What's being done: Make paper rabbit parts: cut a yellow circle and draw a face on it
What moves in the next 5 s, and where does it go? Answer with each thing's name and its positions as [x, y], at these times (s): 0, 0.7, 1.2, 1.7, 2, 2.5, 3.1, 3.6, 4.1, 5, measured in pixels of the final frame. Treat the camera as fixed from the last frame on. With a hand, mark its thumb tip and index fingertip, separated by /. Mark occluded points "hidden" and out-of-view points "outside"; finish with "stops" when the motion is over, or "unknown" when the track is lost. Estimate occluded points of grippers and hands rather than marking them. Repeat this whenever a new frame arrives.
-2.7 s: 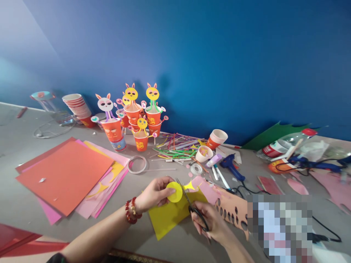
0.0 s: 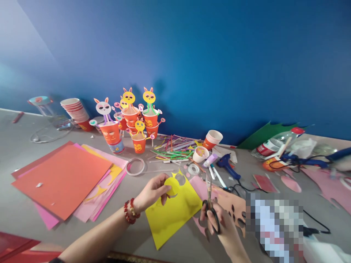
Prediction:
black-handled scissors: [210, 204] [192, 193] [228, 192] [227, 198] [214, 197] [189, 193] [190, 208] [189, 196] [213, 209] [196, 200]
yellow paper circle: [172, 187] [179, 198] [209, 192] [209, 205] [201, 205] [179, 207] hidden hidden hidden hidden
yellow paper sheet with cutouts: [171, 210] [171, 210] [172, 209] [167, 203] [153, 203] [143, 199] stops
left hand: [174, 184]/[171, 186] [182, 195]/[178, 197] [180, 235]/[183, 201] [169, 233]/[174, 200] [140, 227]/[159, 207] [157, 206]/[162, 196] [153, 198]/[161, 192] [158, 196]/[163, 190] [192, 177]/[190, 171] [171, 185]/[167, 184]
right hand: [202, 209]/[202, 211] [181, 197]/[187, 191] [213, 191]/[218, 190] [212, 202]/[217, 196] [202, 201]/[207, 198] [178, 200]/[182, 196] [188, 211]/[193, 213] [195, 205]/[197, 204] [206, 215]/[211, 217] [191, 204]/[190, 203]

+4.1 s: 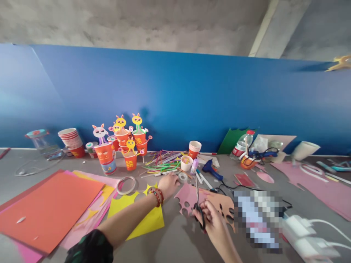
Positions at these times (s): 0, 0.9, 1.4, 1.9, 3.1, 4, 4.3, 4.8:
black-handled scissors: [199, 205] [183, 198] [168, 207] [176, 212] [180, 206] [178, 203] [172, 210] [171, 210]
small pink paper piece: hidden [157, 190] [155, 189] [165, 211] [167, 209] [161, 202] [168, 179] hidden
left hand: [181, 184]/[179, 180] [160, 188]/[157, 190] [156, 187]/[154, 194] [163, 214]/[164, 216] [167, 207]/[165, 214] [162, 196]/[161, 205] [169, 179]/[167, 183] [177, 176]/[174, 175]
right hand: [193, 211]/[199, 215] [177, 200]/[179, 203] [162, 211]/[169, 213] [164, 210]/[169, 210] [168, 208]/[170, 203] [169, 204]/[173, 202] [165, 213]/[170, 211] [166, 213]/[171, 210]

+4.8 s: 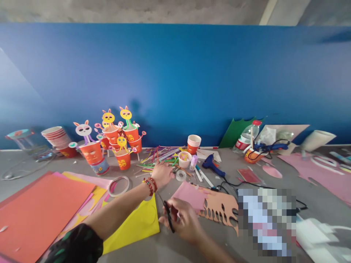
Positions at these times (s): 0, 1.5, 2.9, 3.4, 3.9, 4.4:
black-handled scissors: [167, 212] [172, 205] [188, 193] [198, 198] stops
yellow paper sheet with cutouts: [132, 223] [132, 223] [132, 223] [132, 223] [136, 228] [140, 231]
white marker with blue end: [205, 177] [205, 177] [205, 177] [205, 177] [205, 174] [217, 172]
blue marker cap: [198, 168] [198, 168] [198, 168] [198, 168] [198, 168] [206, 168]
left hand: [174, 174]/[171, 172] [186, 156]/[185, 153] [169, 206]/[173, 202] [135, 233]/[144, 218] outside/[152, 234] outside/[153, 234]
right hand: [160, 218]/[166, 214] [164, 209]/[170, 209] [189, 202]/[191, 201] [205, 180]/[210, 186] [210, 178]/[212, 181] [227, 173]/[229, 177]

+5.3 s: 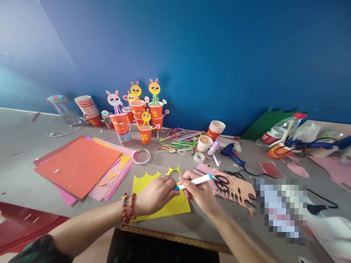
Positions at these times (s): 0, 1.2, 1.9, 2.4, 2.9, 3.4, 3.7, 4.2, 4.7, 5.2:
white marker with blue end: [196, 181] [193, 189] stops
blue marker cap: [179, 188] [172, 210] [171, 206] stops
left hand: [181, 190]/[173, 194] [173, 215]/[172, 211] [173, 213]/[172, 211] stops
right hand: [180, 178]/[184, 189] [182, 186]/[185, 192] stops

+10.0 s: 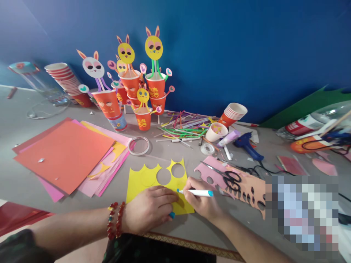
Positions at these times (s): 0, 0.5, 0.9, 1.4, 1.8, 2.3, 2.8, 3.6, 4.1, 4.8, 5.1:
white marker with blue end: [197, 192] [197, 192] [197, 191] [196, 191] [195, 191] [196, 191] [196, 191] [196, 191] [198, 191] [209, 194] [205, 193]
right hand: [187, 188]/[189, 196] [188, 187]/[191, 196] [188, 186]/[189, 193] [186, 186]/[190, 193] [185, 187]/[188, 194] [186, 186]/[189, 193] [188, 186]/[190, 194] [185, 186]/[188, 193] [187, 186]/[189, 195] [195, 187]/[198, 195] [193, 186]/[196, 195]

